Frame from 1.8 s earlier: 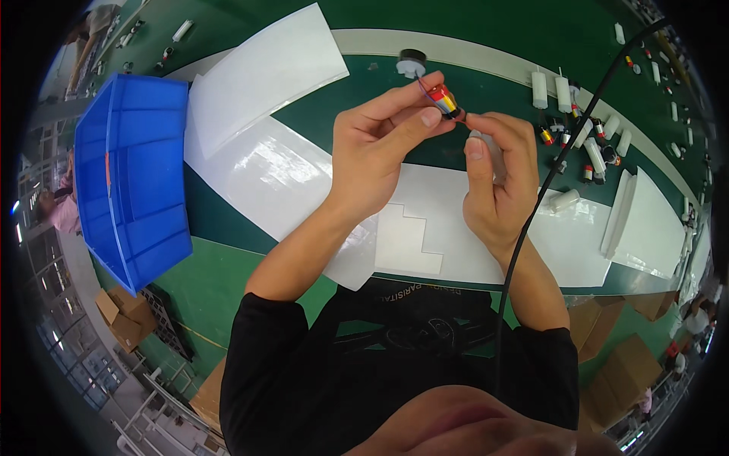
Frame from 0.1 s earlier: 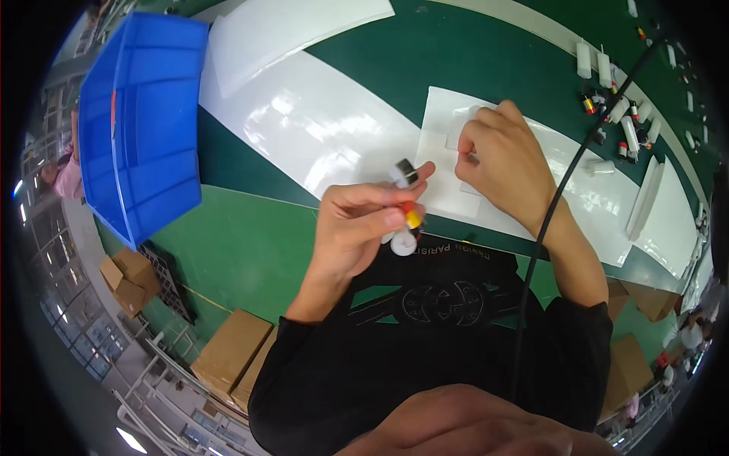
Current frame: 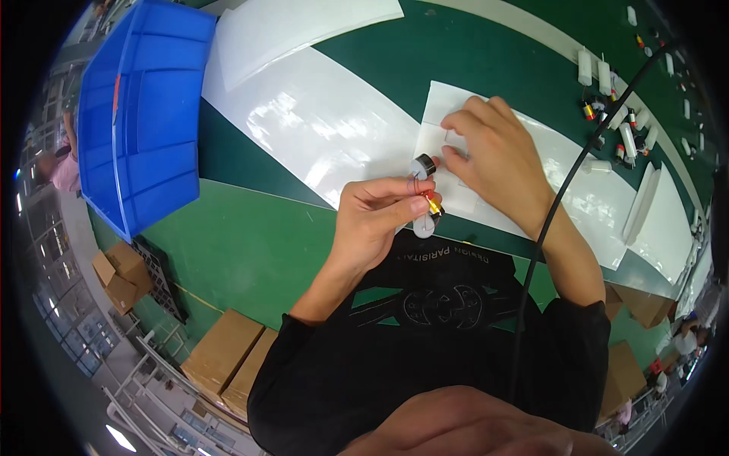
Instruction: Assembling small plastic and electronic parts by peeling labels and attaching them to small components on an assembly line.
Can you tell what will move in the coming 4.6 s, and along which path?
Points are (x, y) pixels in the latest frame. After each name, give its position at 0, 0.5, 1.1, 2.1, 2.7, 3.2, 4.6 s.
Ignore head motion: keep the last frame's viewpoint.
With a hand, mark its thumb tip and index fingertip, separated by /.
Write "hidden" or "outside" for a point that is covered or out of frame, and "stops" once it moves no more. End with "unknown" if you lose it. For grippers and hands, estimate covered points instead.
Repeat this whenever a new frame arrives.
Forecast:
wired motor assembly with white cylinder: (431, 204) (434, 196) (436, 197) (417, 195) (467, 81) (531, 110) outside
small white adhesive label: hidden (434, 141) (445, 144) (471, 109) (487, 158) (522, 131) hidden
left hand: (419, 203)/(424, 183) (425, 196)/(429, 178) (427, 193)/(430, 175) (441, 170)/(445, 162) (436, 69)/(444, 52) (496, 101)/(508, 78) outside
right hand: (459, 149)/(462, 137) (444, 132)/(447, 123) (452, 148)/(449, 138) (481, 117)/(487, 113) (487, 166)/(499, 148) (515, 137)/(528, 120) (479, 135)/(477, 125)

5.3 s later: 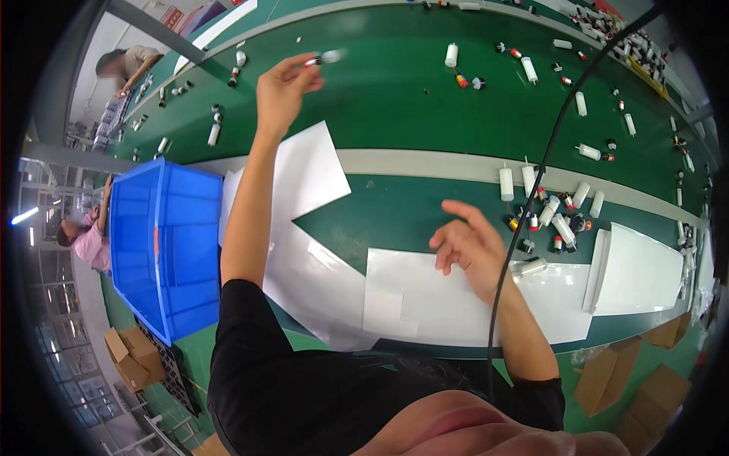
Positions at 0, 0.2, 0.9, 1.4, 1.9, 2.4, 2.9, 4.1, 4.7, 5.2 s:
wired motor assembly with white cylinder: (316, 60) (394, 129) (451, 218) (442, 218) (433, 215) (430, 221) (371, 218) (394, 237) (382, 225) (390, 241)
small white adhesive label: hidden hidden hidden hidden hidden hidden hidden (395, 282) (433, 254) (404, 261)
left hand: (313, 69)/(314, 61) (378, 112)/(384, 99) (434, 210)/(448, 194) (438, 214)/(441, 200) (429, 210)/(432, 201) (424, 206)/(424, 191) (364, 207)/(355, 187) (393, 224)/(386, 212) (377, 216)/(369, 202) (385, 232)/(378, 223)
right hand: (454, 236)/(443, 209) (496, 204)/(457, 190) (458, 238)/(469, 214) (452, 238)/(459, 214) (447, 243)/(445, 227) (449, 239)/(441, 225) (407, 302)/(409, 299) (392, 316)/(396, 311) (433, 262)/(435, 244) (408, 271)/(412, 261)

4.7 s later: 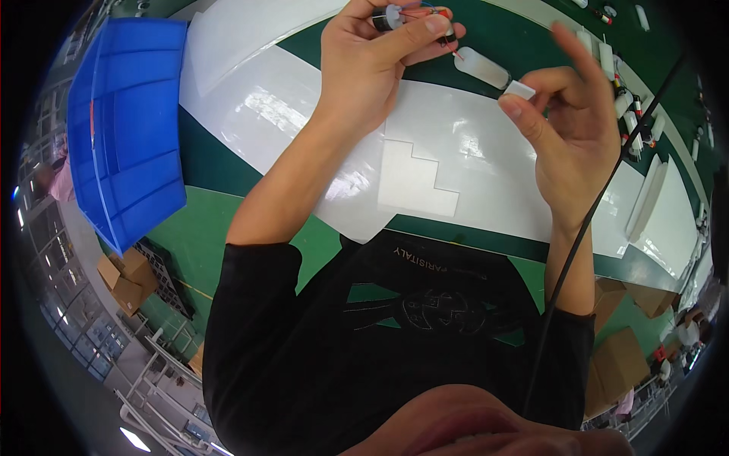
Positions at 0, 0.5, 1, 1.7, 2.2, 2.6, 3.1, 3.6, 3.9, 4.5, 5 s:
wired motor assembly with white cylinder: (443, 28) (463, 47) (469, 50) (483, 67) outside outside outside stops
wired motor assembly with white cylinder: hidden hidden hidden hidden hidden hidden hidden (529, 33) (551, 56) (508, 69) (493, 70)
small white adhesive label: (519, 90) (477, 89) (485, 76) (484, 87) hidden hidden hidden hidden hidden hidden hidden
left hand: (429, 21)/(417, 5) (447, 39)/(437, 26) (452, 61)/(447, 43) (461, 91)/(462, 19) (385, 4)/outside outside outside (521, 30)/outside (493, 76)/(496, 62) (480, 55)/(495, 19) (481, 80)/(493, 43)
right hand: (516, 104)/(527, 76) (478, 107)/(496, 87) (474, 88)/(493, 74) (488, 97)/(511, 73) (482, 106)/(491, 92) (450, 142)/(450, 133) (464, 127)/(466, 117) (536, 118)/(573, 58) (560, 79)/(559, 57) (510, 108)/(520, 79) (505, 94)/(511, 85)

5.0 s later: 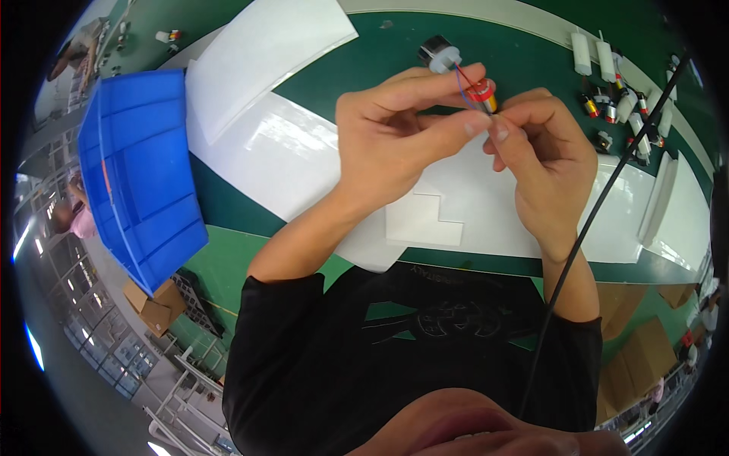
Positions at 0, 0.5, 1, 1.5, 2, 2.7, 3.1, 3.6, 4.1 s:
wired motor assembly with white cylinder: (483, 96) (415, 64) (272, 17) (154, 84) (606, 37) (510, 57) (458, 83) (479, 91) (490, 165)
small white adhesive label: hidden hidden hidden (404, 175) (382, 138) (532, 93) (465, 126) (493, 110) (480, 181)
left hand: (466, 118)/(474, 75) (371, 25)/(370, 13) (331, 13)/(334, 4) (291, 14)/(297, 3) (267, 25)/(276, 12) (377, 42)/(390, 26) (433, 72)/(441, 57) (464, 115)/(470, 74) (458, 174)/(473, 124)
right hand: (492, 130)/(498, 118) (427, 197)/(428, 184) (417, 156)/(418, 147) (415, 168)/(415, 161) (385, 180)/(392, 174) (530, 112)/(549, 93) (479, 144)/(492, 127) (489, 123)/(502, 111) (478, 170)/(485, 116)

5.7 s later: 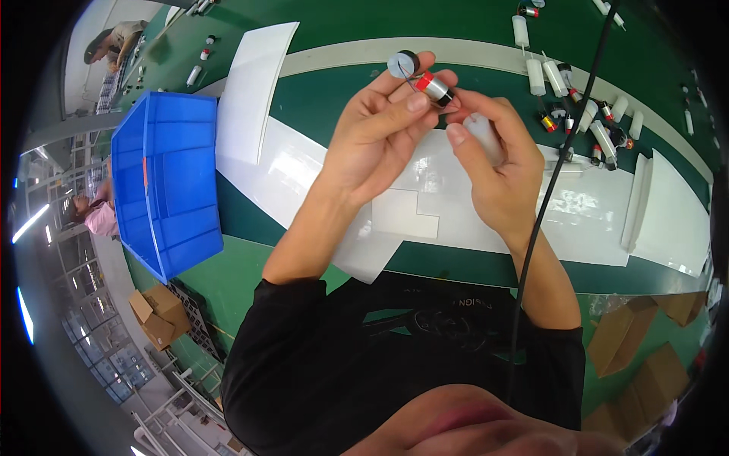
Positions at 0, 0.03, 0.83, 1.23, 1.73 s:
wired motor assembly with white cylinder: (435, 90) (434, 89) (435, 115) (436, 111) (418, 114)
left hand: (409, 83)/(427, 62) (412, 90)/(426, 61) (434, 130)/(432, 89) (431, 119)/(432, 94) (395, 95)/(389, 73)
right hand: (447, 133)/(459, 96) (449, 133)/(460, 97) (447, 137)/(450, 131) (446, 138)/(454, 135) (447, 134)/(467, 109)

